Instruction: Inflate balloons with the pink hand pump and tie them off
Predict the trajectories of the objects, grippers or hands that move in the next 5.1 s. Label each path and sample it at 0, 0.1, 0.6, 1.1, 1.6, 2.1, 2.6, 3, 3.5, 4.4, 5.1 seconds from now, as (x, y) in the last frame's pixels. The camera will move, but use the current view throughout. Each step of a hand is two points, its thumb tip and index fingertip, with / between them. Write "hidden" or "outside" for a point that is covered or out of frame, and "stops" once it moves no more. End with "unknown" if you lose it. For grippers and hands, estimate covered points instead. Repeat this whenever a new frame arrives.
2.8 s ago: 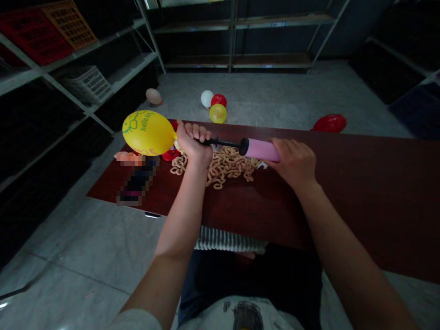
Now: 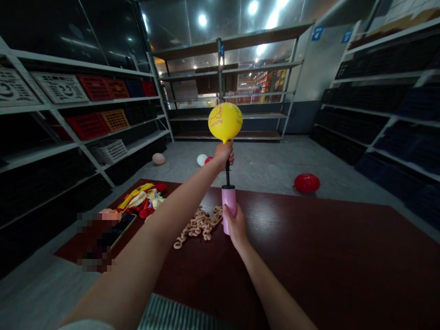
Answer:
yellow Hello Kitty balloon: (225, 122) (229, 126) (227, 138) (176, 131) (182, 94) (212, 124) (209, 137) (161, 150) (140, 164) (185, 161) (138, 180)
pink hand pump: (229, 196) (230, 197) (228, 201) (213, 201) (219, 201) (226, 198) (221, 198) (212, 202) (217, 200) (226, 198) (213, 205)
left hand: (232, 138)/(229, 146) (235, 143)/(232, 152) (233, 154)/(227, 162) (193, 145)/(191, 152) (196, 118)/(196, 130) (224, 146)/(220, 156) (217, 158)/(214, 165) (186, 160)/(183, 169) (166, 161)/(162, 167) (205, 167)/(203, 177) (163, 176)/(166, 188)
right hand: (224, 207)/(226, 208) (225, 206)/(227, 208) (224, 207)/(225, 208) (214, 214)/(218, 208) (217, 212)/(223, 206) (222, 208)/(226, 208) (216, 213)/(224, 205) (216, 216)/(221, 204) (231, 212)/(232, 200) (234, 211)/(238, 201) (228, 212)/(228, 201)

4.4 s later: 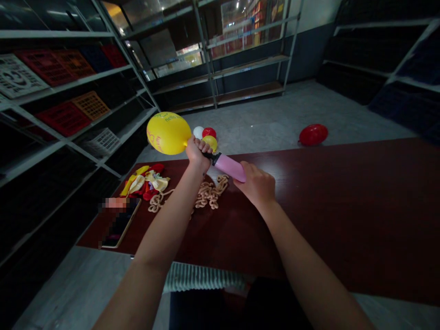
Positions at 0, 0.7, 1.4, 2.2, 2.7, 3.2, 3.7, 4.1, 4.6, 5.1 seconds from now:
yellow Hello Kitty balloon: (169, 133) (123, 165) (104, 177) (127, 169) (115, 173) (107, 179) (99, 178) (131, 168) (120, 171) (109, 177)
pink hand pump: (226, 165) (213, 175) (212, 179) (200, 184) (203, 181) (217, 177) (212, 181) (206, 187) (202, 184) (212, 179)
left hand: (196, 135)/(196, 146) (151, 155)/(158, 168) (131, 162)/(143, 177) (155, 160)/(162, 177) (140, 160)/(153, 176) (138, 163)/(143, 179) (135, 163)/(141, 179) (163, 161)/(169, 180) (154, 161)/(161, 178) (141, 164)/(146, 178)
right hand: (237, 177)/(240, 165) (231, 179)/(229, 168) (234, 183)/(237, 172) (214, 193)/(216, 178) (222, 185)/(224, 174) (240, 178)/(243, 169) (234, 186)/(237, 176) (221, 196)/(224, 183) (218, 191)/(222, 178) (232, 182)/(236, 170)

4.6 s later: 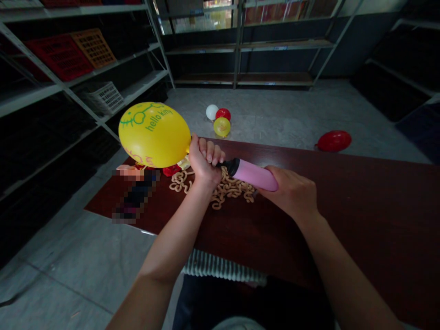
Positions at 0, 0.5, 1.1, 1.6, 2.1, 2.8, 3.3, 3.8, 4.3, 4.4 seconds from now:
yellow Hello Kitty balloon: (155, 135) (136, 139) (131, 137) (155, 119) (172, 120) (117, 130) (125, 141) (165, 123) (160, 131) (149, 141)
pink hand pump: (247, 172) (262, 168) (266, 171) (250, 177) (242, 176) (259, 171) (263, 171) (249, 176) (248, 174) (252, 174)
left hand: (194, 132)/(203, 155) (174, 132)/(180, 150) (170, 130)/(177, 150) (192, 127)/(197, 153) (200, 129)/(207, 148) (165, 125)/(179, 141) (160, 127)/(176, 149) (202, 132)/(210, 157) (190, 128)/(201, 153) (181, 127)/(194, 151)
right hand: (259, 183)/(265, 170) (278, 176)/(285, 164) (282, 179)/(289, 168) (258, 190)/(264, 176) (248, 193)/(257, 175) (271, 181)/(277, 166) (274, 181)/(280, 169) (257, 189)/(263, 175) (258, 185)/(263, 169) (262, 184)/(268, 171)

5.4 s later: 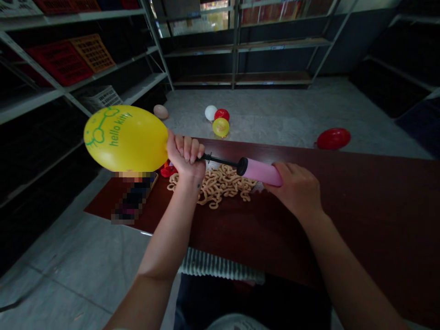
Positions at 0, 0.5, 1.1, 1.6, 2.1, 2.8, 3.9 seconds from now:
yellow Hello Kitty balloon: (126, 139) (158, 128) (128, 137) (100, 134) (149, 130) (107, 134) (148, 125)
pink hand pump: (254, 171) (247, 174) (257, 171) (250, 175) (247, 177) (255, 170) (245, 179)
left hand: (165, 127)/(180, 154) (199, 134)/(206, 160) (171, 128)/(183, 154) (148, 126)/(160, 153) (199, 134)/(206, 162) (164, 127)/(175, 154) (198, 135)/(204, 163)
right hand: (267, 178)/(273, 169) (257, 186)/(260, 171) (270, 179)/(275, 166) (261, 185)/(263, 171) (256, 188)/(258, 172) (267, 180)/(272, 166) (251, 189)/(256, 174)

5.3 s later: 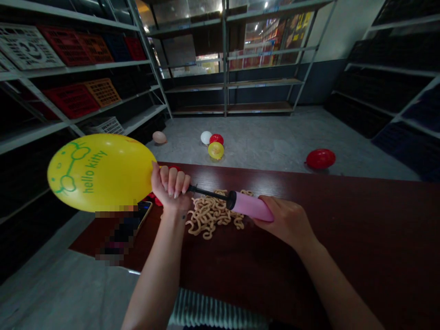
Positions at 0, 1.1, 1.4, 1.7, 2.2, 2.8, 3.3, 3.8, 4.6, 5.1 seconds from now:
yellow Hello Kitty balloon: (102, 172) (131, 175) (120, 176) (122, 179) (147, 167) (120, 171) (98, 181) (132, 165) (129, 174) (117, 176)
left hand: (154, 162)/(164, 188) (174, 164)/(179, 185) (154, 162)/(165, 184) (163, 164)/(171, 186) (190, 166)/(198, 192) (169, 164)/(179, 185) (147, 163)/(156, 186) (175, 164)/(182, 189) (171, 166)/(179, 184) (157, 164)/(163, 185)
right hand: (256, 213)/(259, 201) (257, 205)/(260, 192) (261, 204)/(266, 191) (262, 208)/(267, 196) (247, 215)/(251, 199) (249, 207)/(256, 194) (264, 205)/(268, 192) (247, 216)/(250, 201) (248, 209)/(252, 194) (266, 205)/(268, 191)

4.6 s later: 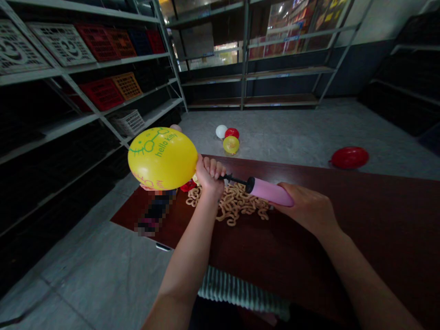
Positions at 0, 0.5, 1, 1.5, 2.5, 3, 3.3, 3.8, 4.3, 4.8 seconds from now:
yellow Hello Kitty balloon: (163, 159) (154, 159) (160, 161) (174, 153) (152, 160) (161, 158) (178, 152) (167, 177) (153, 161) (150, 180)
pink hand pump: (263, 189) (276, 188) (272, 193) (261, 193) (280, 189) (275, 192) (263, 193) (259, 191) (278, 190) (280, 192)
left hand: (199, 153)/(206, 171) (187, 151)/(192, 170) (204, 152)/(207, 173) (213, 152)/(222, 176) (188, 149)/(192, 170) (202, 150)/(205, 172) (222, 154)/(224, 178) (205, 154)/(215, 175) (192, 150)/(200, 172) (193, 147)/(199, 171)
right hand: (273, 200)/(278, 186) (292, 197)/(295, 184) (283, 203)/(288, 192) (268, 206)/(272, 188) (292, 200)/(297, 184) (284, 203)/(288, 191) (270, 207)/(274, 187) (267, 203)/(271, 186) (290, 201)/(293, 186) (286, 202)/(290, 190)

